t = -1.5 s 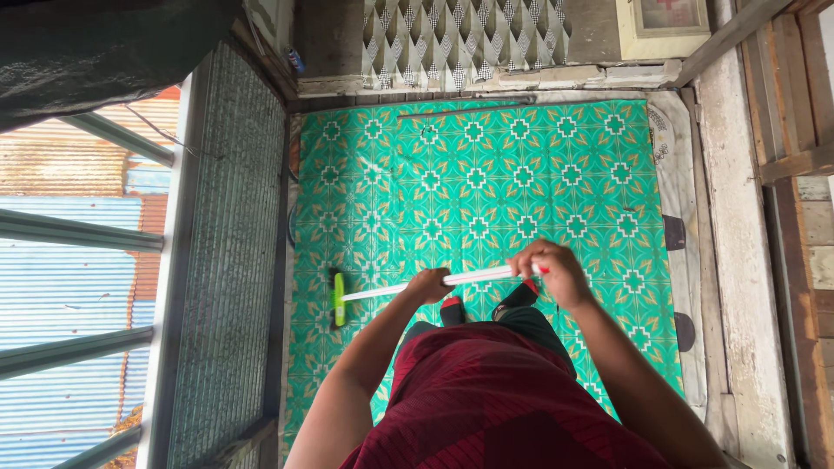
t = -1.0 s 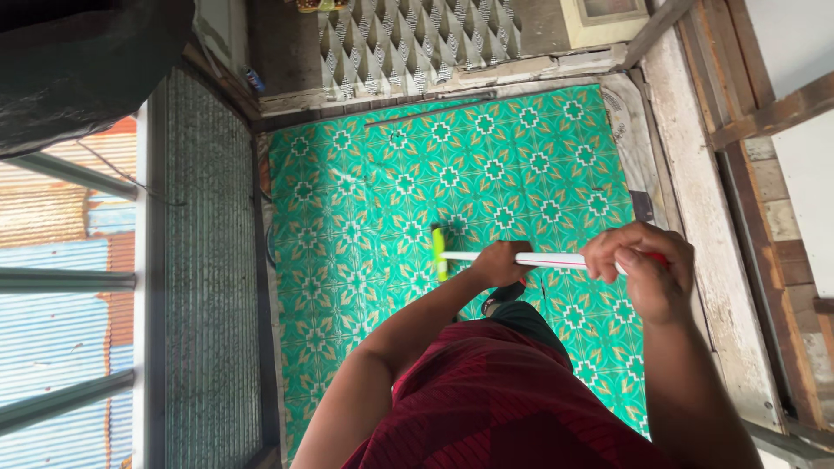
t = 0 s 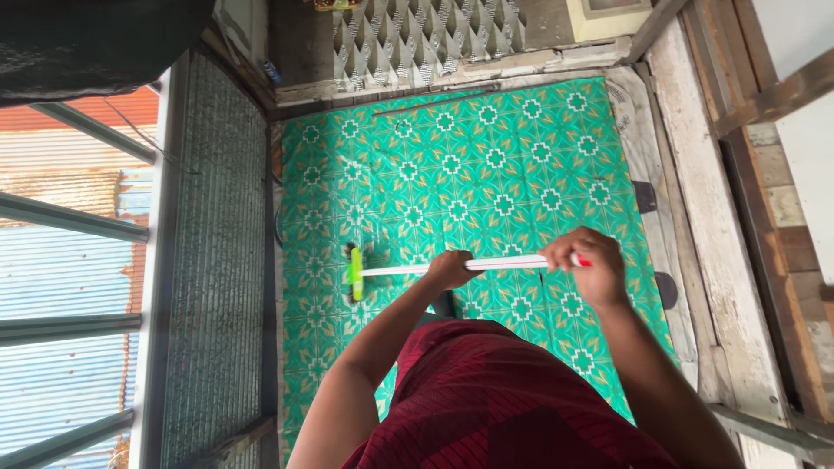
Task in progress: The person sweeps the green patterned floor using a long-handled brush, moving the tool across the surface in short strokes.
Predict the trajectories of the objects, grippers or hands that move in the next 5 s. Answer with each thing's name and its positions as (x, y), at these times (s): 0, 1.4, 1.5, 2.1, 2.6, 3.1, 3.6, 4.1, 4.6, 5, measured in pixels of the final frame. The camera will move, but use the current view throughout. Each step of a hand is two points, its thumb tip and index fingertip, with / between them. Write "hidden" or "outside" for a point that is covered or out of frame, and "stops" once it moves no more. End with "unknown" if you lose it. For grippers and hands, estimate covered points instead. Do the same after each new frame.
green brush with long white handle: (427, 268) (442, 416) (476, 426) outside outside outside outside outside outside outside
left hand: (484, 272)/(472, 267) (495, 404)/(488, 392) (532, 414)/(525, 402) (488, 446)/(480, 438) outside outside outside outside outside outside
right hand: (584, 241)/(568, 257) (599, 445)/(581, 456) outside outside outside outside outside outside outside outside

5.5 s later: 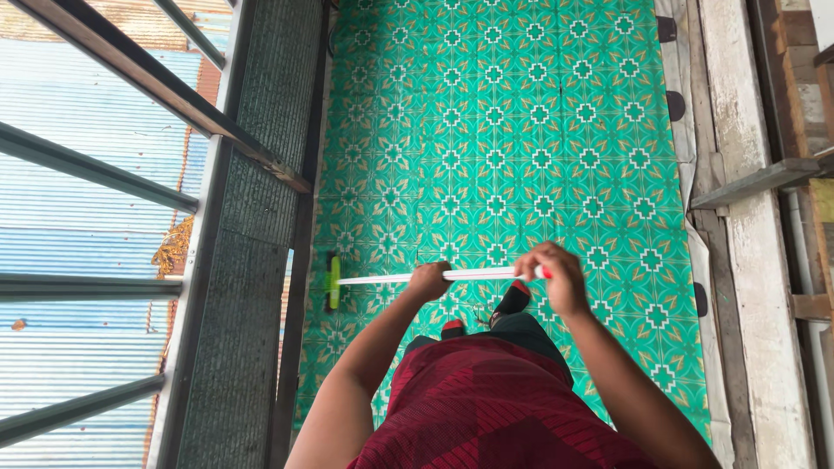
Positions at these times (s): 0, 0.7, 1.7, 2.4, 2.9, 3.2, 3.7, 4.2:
green brush with long white handle: (409, 278) (516, 304) (658, 416) (433, 382) (535, 374) (594, 341) (480, 267) (383, 229)
left hand: (457, 278)/(450, 271) (565, 319)/(562, 311) (682, 431)/(690, 425) (473, 381)/(460, 367) (582, 367)/(578, 354) (625, 356)/(629, 349) (521, 277)/(521, 271) (423, 233)/(420, 228)
right hand: (546, 253)/(532, 267) (669, 334)/(643, 336) outside (566, 413)/(549, 419) (740, 442)/(713, 441) (692, 446)/(680, 438) (614, 271)/(598, 279) (496, 187)/(484, 193)

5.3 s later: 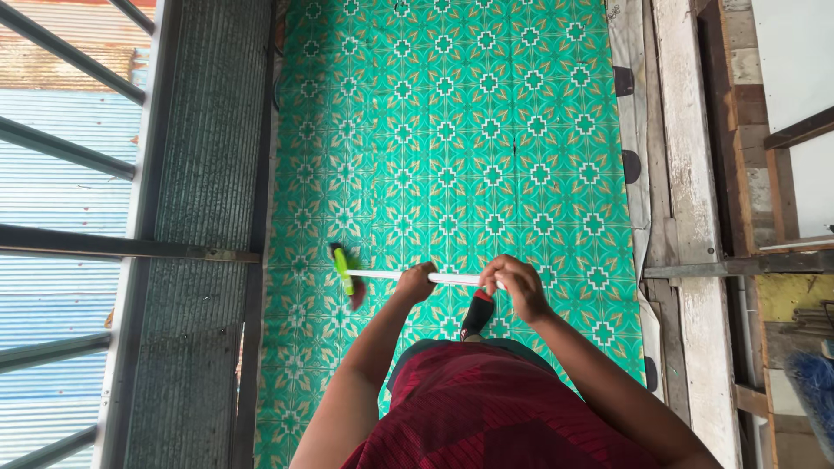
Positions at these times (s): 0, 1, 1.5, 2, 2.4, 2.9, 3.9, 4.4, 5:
green brush with long white handle: (399, 275) (483, 115) (367, 103) (393, 50) (431, 6) outside outside outside outside
left hand: (438, 278)/(436, 271) (528, 151)/(528, 149) (409, 127)/(407, 123) (445, 89)/(446, 87) (478, 61)/(483, 57) (443, 39)/(442, 38) outside outside outside
right hand: (502, 274)/(487, 280) (572, 71)/(558, 86) (452, 53)/(440, 62) outside outside outside outside outside outside

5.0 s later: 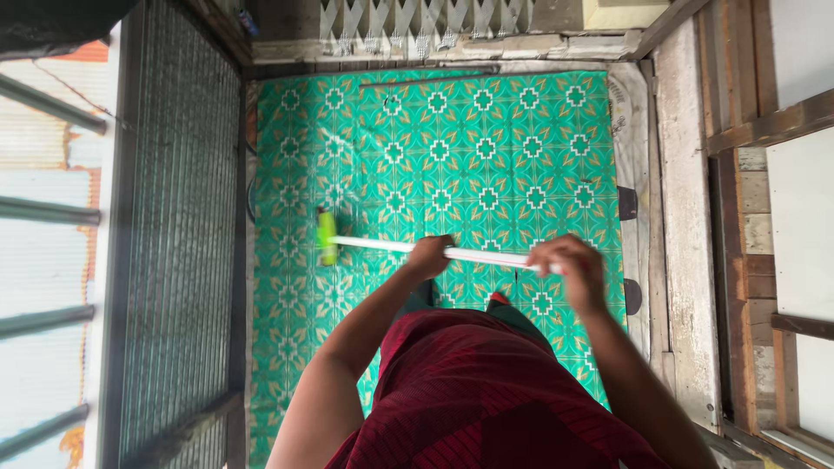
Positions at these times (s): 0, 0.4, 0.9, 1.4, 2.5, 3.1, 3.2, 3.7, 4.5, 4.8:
green brush with long white handle: (412, 248) (536, 163) (418, 109) (423, 87) (398, 76) outside (498, 18) (357, 62) (340, 17) outside
left hand: (451, 255)/(454, 247) (558, 201)/(565, 195) (458, 138)/(457, 133) (464, 114)/(460, 109) (427, 100)/(423, 98) (578, 40)/(580, 36) (546, 62)/(543, 59) (395, 98)/(397, 96) (386, 53)/(387, 49) (398, 29)/(399, 24)
right hand: (559, 252)/(546, 262) (562, 201)/(563, 201) (519, 72)/(509, 81) (553, 23)/(537, 38) (522, 32)/(505, 43) outside outside outside/(459, 15) outside outside

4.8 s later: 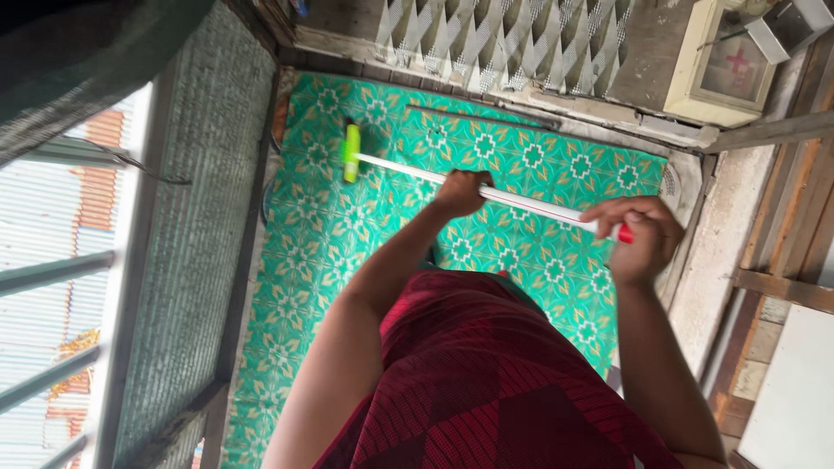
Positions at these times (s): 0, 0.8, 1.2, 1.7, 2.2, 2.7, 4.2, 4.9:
green brush with long white handle: (443, 180) (351, 209) (359, 211) (423, 219) (514, 206) (506, 214) (335, 194) (346, 193)
left hand: (486, 199)/(490, 191) (411, 196)/(406, 178) (418, 203)/(416, 191) (468, 220)/(468, 210) (552, 232)/(546, 215) (551, 235)/(538, 229) (398, 177)/(392, 171) (414, 179)/(403, 175)
right hand: (637, 218)/(618, 217) (492, 148)/(478, 163) (487, 173)/(473, 187) (587, 223)/(568, 231) (685, 268)/(660, 271) (698, 270)/(682, 267) (418, 153)/(410, 149) (446, 148)/(436, 143)

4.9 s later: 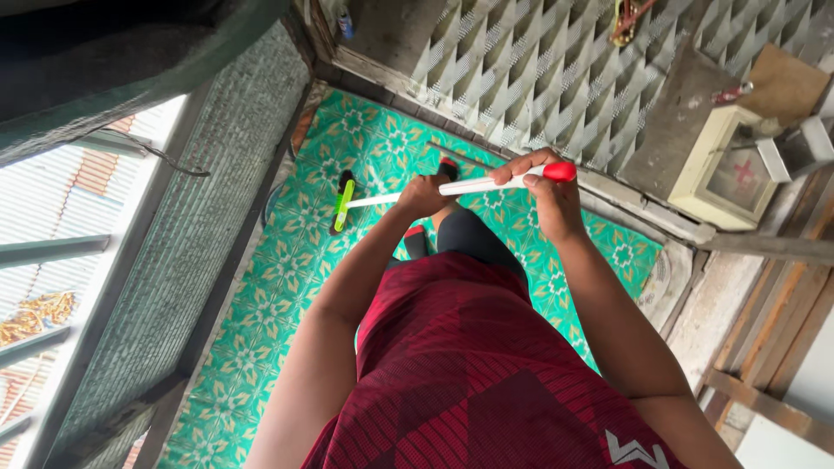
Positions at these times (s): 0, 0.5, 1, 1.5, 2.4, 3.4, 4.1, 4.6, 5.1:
green brush with long white handle: (400, 197) (394, 197) (400, 193) (392, 201) (399, 210) (516, 385) outside outside outside
left hand: (459, 195)/(447, 188) (459, 192)/(446, 188) (461, 192)/(451, 181) (453, 195)/(444, 190) (456, 209)/(447, 204) (544, 396)/(540, 387) outside outside outside
right hand: (529, 178)/(519, 170) (522, 176)/(511, 169) (529, 176)/(518, 168) (511, 181)/(500, 175) (524, 214)/(517, 206) outside outside outside outside

